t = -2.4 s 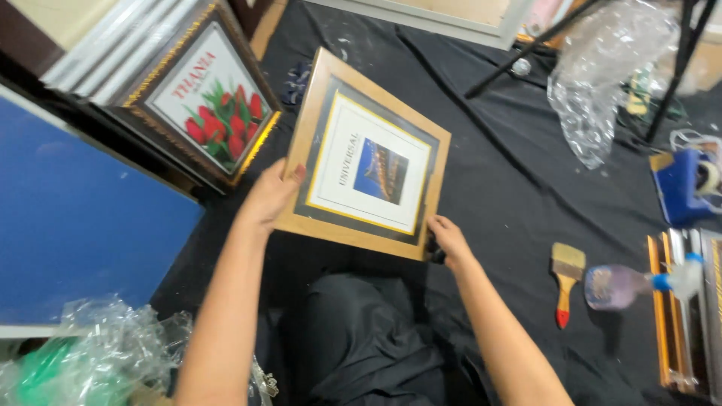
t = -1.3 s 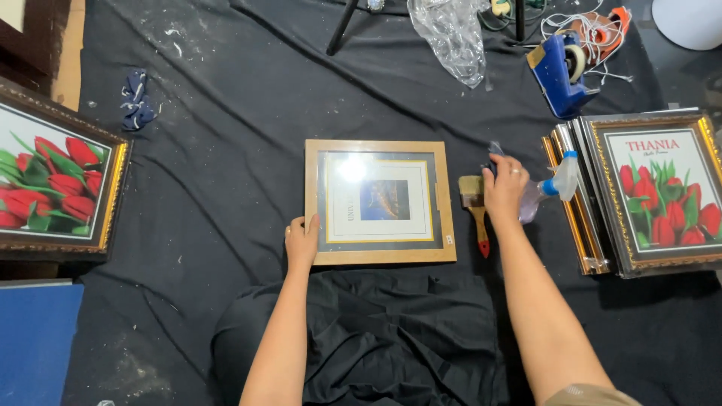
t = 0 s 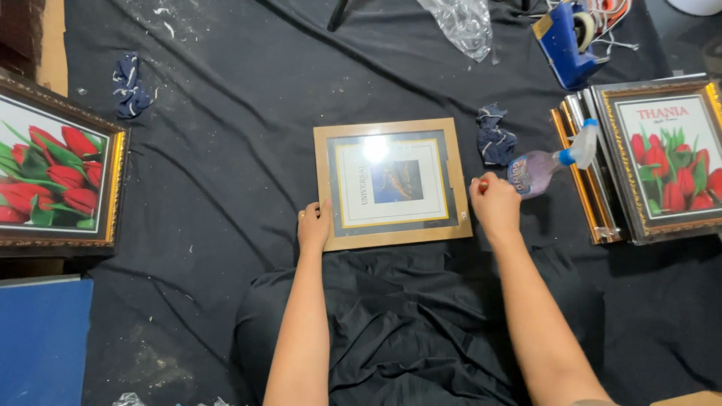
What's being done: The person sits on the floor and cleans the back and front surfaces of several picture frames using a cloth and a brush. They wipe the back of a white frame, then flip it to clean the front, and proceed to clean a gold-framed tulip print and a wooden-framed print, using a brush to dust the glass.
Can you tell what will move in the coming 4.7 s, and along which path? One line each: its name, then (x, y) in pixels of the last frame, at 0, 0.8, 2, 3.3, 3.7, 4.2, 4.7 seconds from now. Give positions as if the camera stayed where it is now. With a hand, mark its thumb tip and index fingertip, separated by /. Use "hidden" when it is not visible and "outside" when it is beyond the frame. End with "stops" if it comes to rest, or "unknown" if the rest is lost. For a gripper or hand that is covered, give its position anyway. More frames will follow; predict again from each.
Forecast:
paintbrush with red-tipped handle: (482, 188) (385, 179) (379, 133) (371, 141) (454, 157) (344, 189) (440, 199)
left hand: (329, 200)/(318, 206) (286, 195)/(292, 192) (308, 184)/(320, 199) (298, 187)/(320, 198) (299, 188)/(310, 195) (285, 203)/(288, 201) (292, 200)/(299, 197)
right hand: (477, 180)/(484, 186) (385, 179)/(384, 180) (374, 123)/(379, 127) (379, 127)/(379, 132) (456, 145)/(456, 150) (347, 179)/(348, 183) (443, 193)/(440, 196)

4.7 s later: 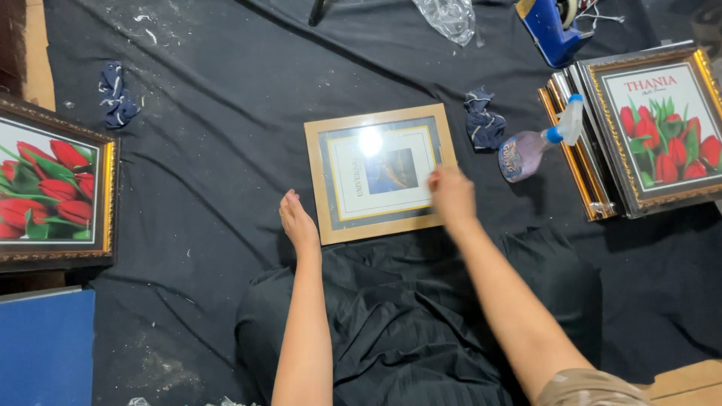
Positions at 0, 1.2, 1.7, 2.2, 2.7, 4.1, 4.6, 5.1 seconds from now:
paintbrush with red-tipped handle: (434, 184) (390, 216) (448, 204) (335, 223) (334, 125) (440, 99) (474, 199) (436, 132)
left hand: (286, 194)/(293, 191) (292, 202)/(305, 204) (290, 202)/(306, 204) (287, 200)/(305, 202) (297, 195)/(312, 198) (338, 198)/(325, 196) (333, 198)/(321, 196) (333, 199)/(319, 199)
right hand: (437, 177)/(434, 180) (382, 217)/(382, 217) (454, 196)/(455, 198) (335, 223)/(332, 218) (335, 135)/(336, 126) (440, 110)/(442, 101) (480, 203)/(478, 199) (441, 169)/(434, 147)

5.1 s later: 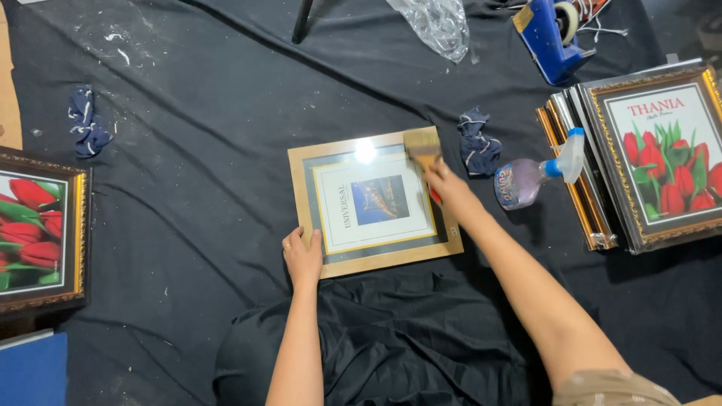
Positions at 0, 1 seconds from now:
paintbrush with red-tipped handle: (426, 159) (441, 214)
left hand: (318, 232)/(304, 230) (336, 275)/(320, 259)
right hand: (432, 197)/(424, 175) (430, 266)/(438, 247)

